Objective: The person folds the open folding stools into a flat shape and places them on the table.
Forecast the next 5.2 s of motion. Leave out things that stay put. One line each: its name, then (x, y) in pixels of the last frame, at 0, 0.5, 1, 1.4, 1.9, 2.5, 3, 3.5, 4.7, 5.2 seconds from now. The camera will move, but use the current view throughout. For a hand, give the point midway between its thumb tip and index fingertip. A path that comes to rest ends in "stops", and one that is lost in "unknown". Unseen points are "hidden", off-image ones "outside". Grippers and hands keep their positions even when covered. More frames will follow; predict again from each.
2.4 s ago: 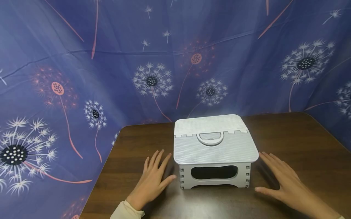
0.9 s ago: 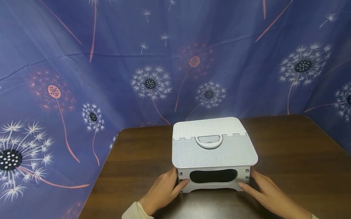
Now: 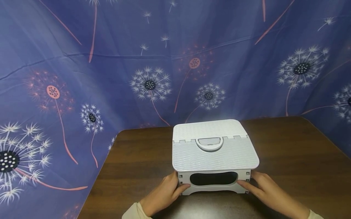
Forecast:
left hand: (192, 176) (193, 180) (193, 181) stops

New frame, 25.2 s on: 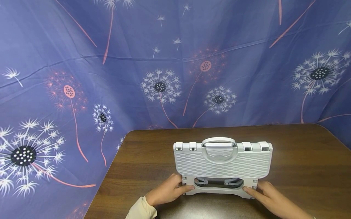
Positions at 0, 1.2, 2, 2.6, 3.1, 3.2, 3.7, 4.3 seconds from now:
left hand: (199, 187) (198, 189) (189, 187) (193, 181) stops
right hand: (248, 187) (248, 188) (256, 192) (252, 181) stops

